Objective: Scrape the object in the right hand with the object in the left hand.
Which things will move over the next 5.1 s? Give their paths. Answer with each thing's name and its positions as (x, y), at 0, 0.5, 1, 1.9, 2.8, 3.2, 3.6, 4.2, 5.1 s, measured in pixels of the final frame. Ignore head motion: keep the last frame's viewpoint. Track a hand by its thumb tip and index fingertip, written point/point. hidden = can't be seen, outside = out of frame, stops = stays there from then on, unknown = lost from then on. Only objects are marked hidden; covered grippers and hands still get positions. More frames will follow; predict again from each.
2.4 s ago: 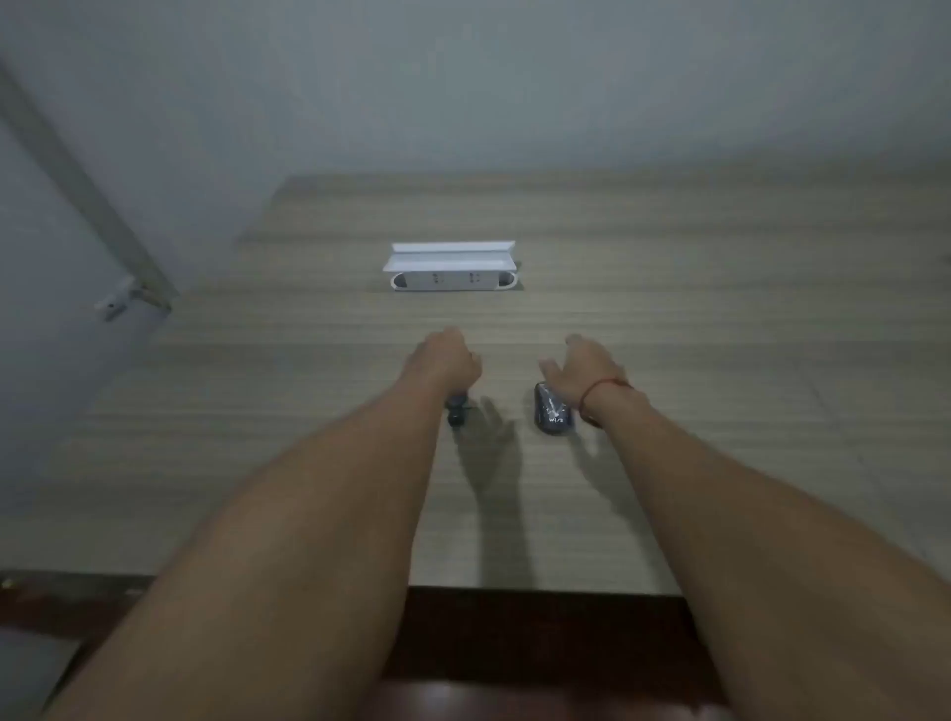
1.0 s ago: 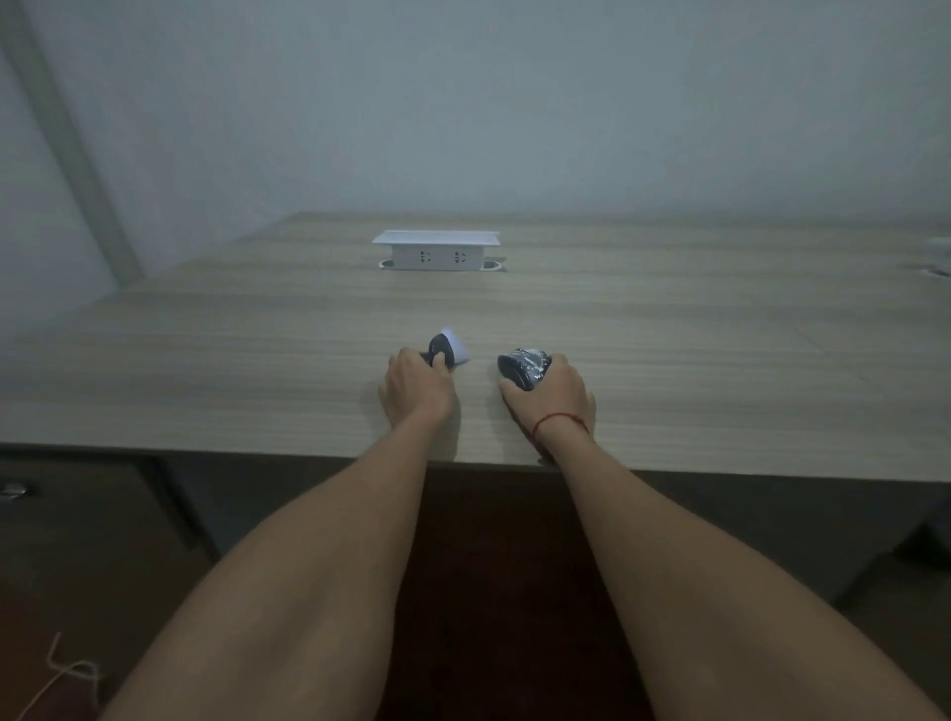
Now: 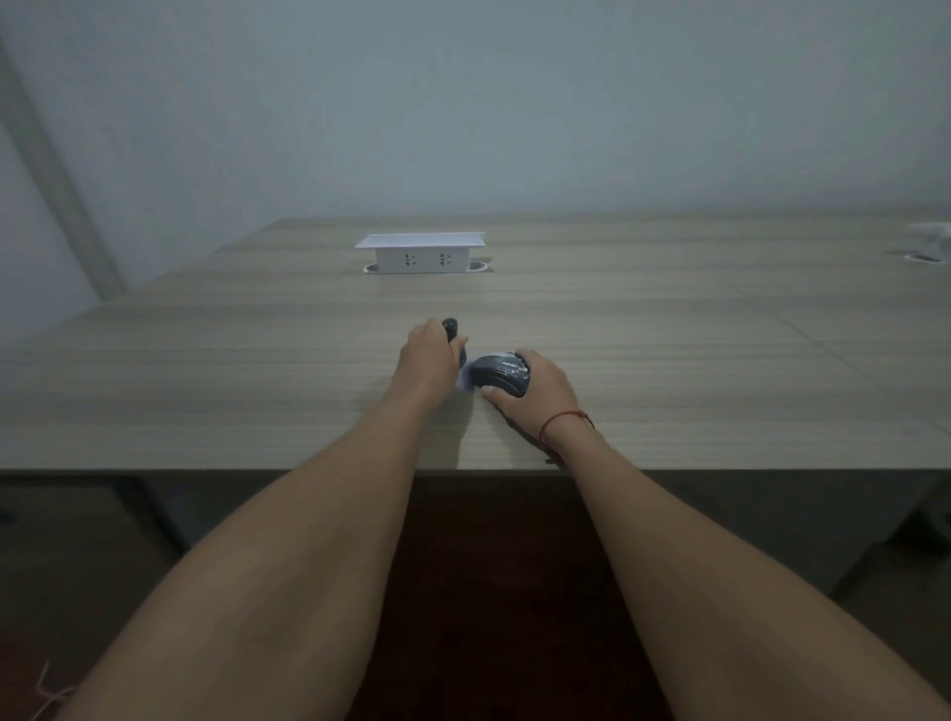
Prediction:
black-handled brush with white bristles: (459, 354) (486, 341) (481, 335) (460, 344) (459, 338) (502, 340) (462, 345) (463, 352) (477, 365)
left hand: (461, 330)/(443, 339) (482, 316)/(466, 326) (474, 307)/(460, 317) (458, 319)/(443, 332) (466, 334)/(455, 345) (498, 313)/(483, 337) (461, 324)/(450, 341) (462, 331)/(452, 348) (463, 338)/(465, 357)
right hand: (478, 394)/(504, 361) (481, 393)/(508, 363) (481, 393)/(510, 356) (479, 393)/(516, 342) (480, 390)/(518, 350) (475, 388)/(503, 370) (483, 385)/(510, 362) (489, 381)/(514, 364) (512, 352)/(513, 364)

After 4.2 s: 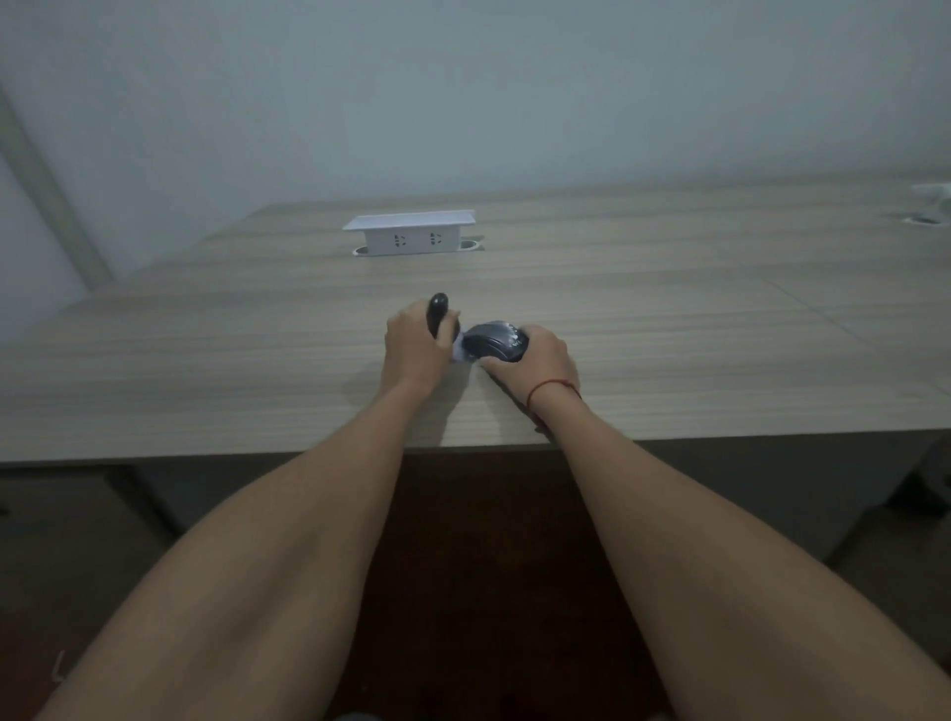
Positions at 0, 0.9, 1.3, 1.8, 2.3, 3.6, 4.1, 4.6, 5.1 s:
black-handled brush with white bristles: (452, 329) (469, 340) (456, 316) (471, 338) (477, 333) (469, 324) (467, 319) stops
left hand: (452, 308)/(442, 326) (452, 315)/(455, 335) (464, 306)/(463, 321) (461, 311)/(461, 327) (475, 308)/(470, 326) (468, 303)/(465, 319) (467, 302)/(461, 319) (468, 293)/(458, 316) (457, 292)/(452, 316)
right hand: (481, 358)/(506, 341) (503, 328)/(505, 341) (505, 328)/(505, 342) (510, 327)/(514, 340) (505, 325)/(506, 343) (516, 321)/(516, 340) (483, 347)/(512, 337) stops

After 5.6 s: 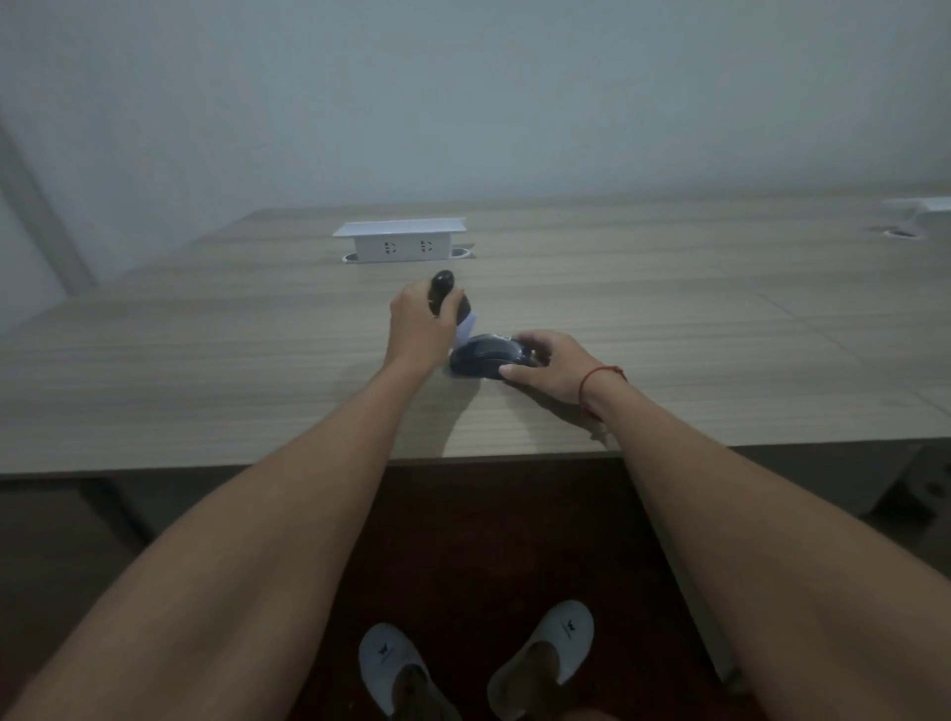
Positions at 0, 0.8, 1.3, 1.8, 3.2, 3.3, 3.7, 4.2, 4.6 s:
black-handled brush with white bristles: (461, 306) (467, 339) (478, 329) (466, 339) (486, 315) (488, 324) (489, 323) (477, 327) (495, 318)
dark computer mouse: (492, 357) (512, 354) stops
left hand: (457, 290)/(452, 302) (468, 318)/(459, 335) (479, 312)/(468, 330) (470, 323)/(457, 340) (484, 289)/(473, 311) (485, 300)/(470, 322) (487, 296)/(472, 317) (487, 314)/(474, 332) (501, 305)/(485, 321)
right hand: (500, 368)/(509, 339) (532, 365)/(536, 330) (472, 360)/(530, 337) (474, 375)/(520, 334) (467, 372)/(510, 350) (470, 374)/(511, 348) (477, 379)/(519, 331) (478, 380)/(513, 334) (478, 381)/(507, 340)

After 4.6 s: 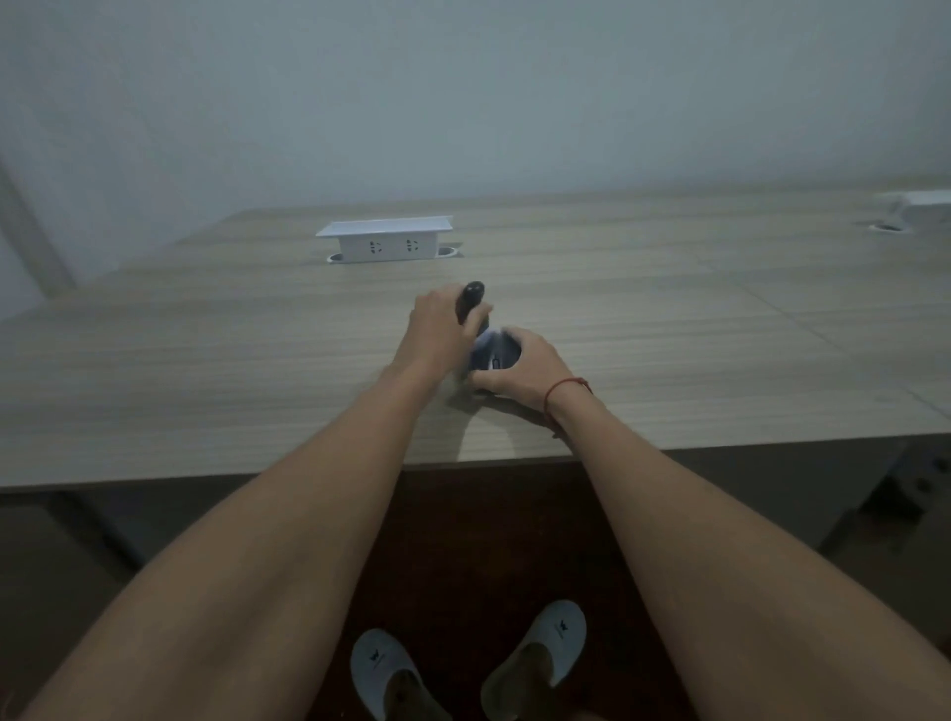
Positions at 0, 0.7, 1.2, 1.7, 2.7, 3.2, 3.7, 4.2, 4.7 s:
black-handled brush with white bristles: (478, 318) (469, 312) (488, 311) (470, 317) (476, 324) (471, 332) (470, 336) (456, 361) (451, 338)
left hand: (485, 305)/(468, 321) (473, 290)/(457, 314) (494, 292)/(481, 307) (476, 307)/(466, 317) (480, 308)/(466, 324) (478, 315)/(465, 336) (470, 316)/(458, 337) (460, 336)/(449, 358) (448, 311)/(436, 342)
right hand: (462, 383)/(492, 340) (467, 381)/(499, 334) (454, 362)/(487, 347) (460, 372)/(491, 348) (475, 367)/(510, 322) (480, 385)/(506, 333) (508, 335)/(499, 346) (502, 338)/(497, 355) (493, 342)/(509, 320)

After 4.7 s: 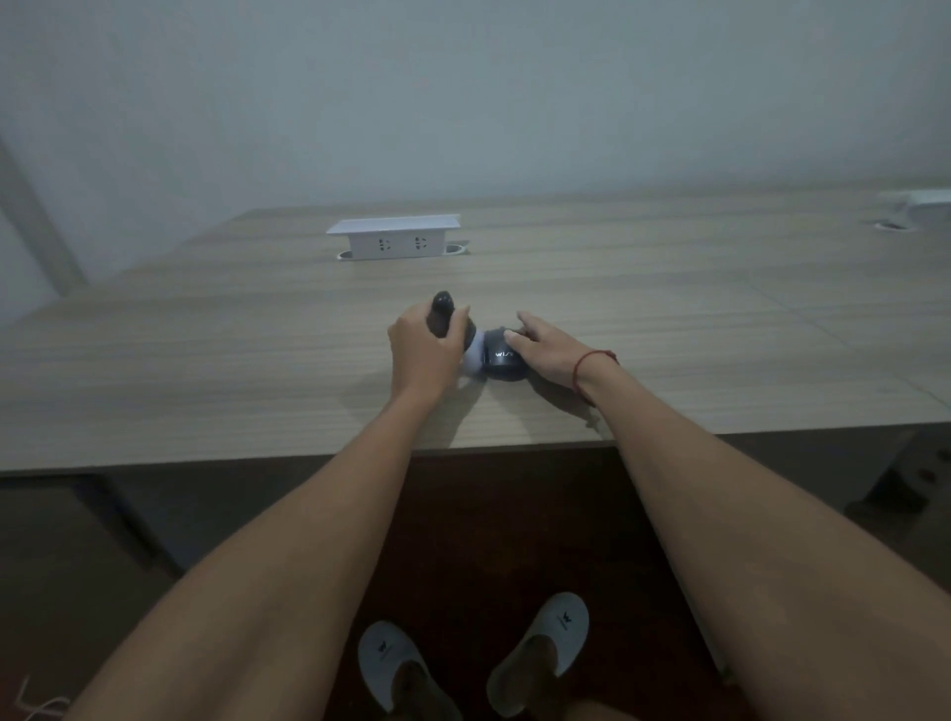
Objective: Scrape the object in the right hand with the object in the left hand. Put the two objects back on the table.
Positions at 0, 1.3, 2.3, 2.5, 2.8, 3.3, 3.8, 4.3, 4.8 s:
black-handled brush with white bristles: (464, 330) (484, 310) (497, 312) (494, 311) (457, 325) (449, 342) (446, 348) (448, 352) (427, 327)
dark computer mouse: (507, 354) (500, 355) (502, 355) (502, 355) (494, 352) (498, 352) (498, 350) (494, 347) (493, 328)
left hand: (461, 304)/(449, 334) (496, 293)/(477, 308) (509, 306)/(492, 313) (504, 301)/(497, 303) (455, 305)/(448, 328) (444, 321)/(440, 345) (444, 322)/(431, 346) (446, 369)/(448, 352) (461, 340)/(409, 308)
right hand: (504, 335)/(519, 314) (474, 363)/(518, 316) (478, 364)/(515, 329) (472, 365)/(503, 321) (473, 364)/(499, 327) (475, 364)/(498, 331) (471, 359)/(506, 325) (477, 350)/(502, 322) (472, 331)/(502, 322)

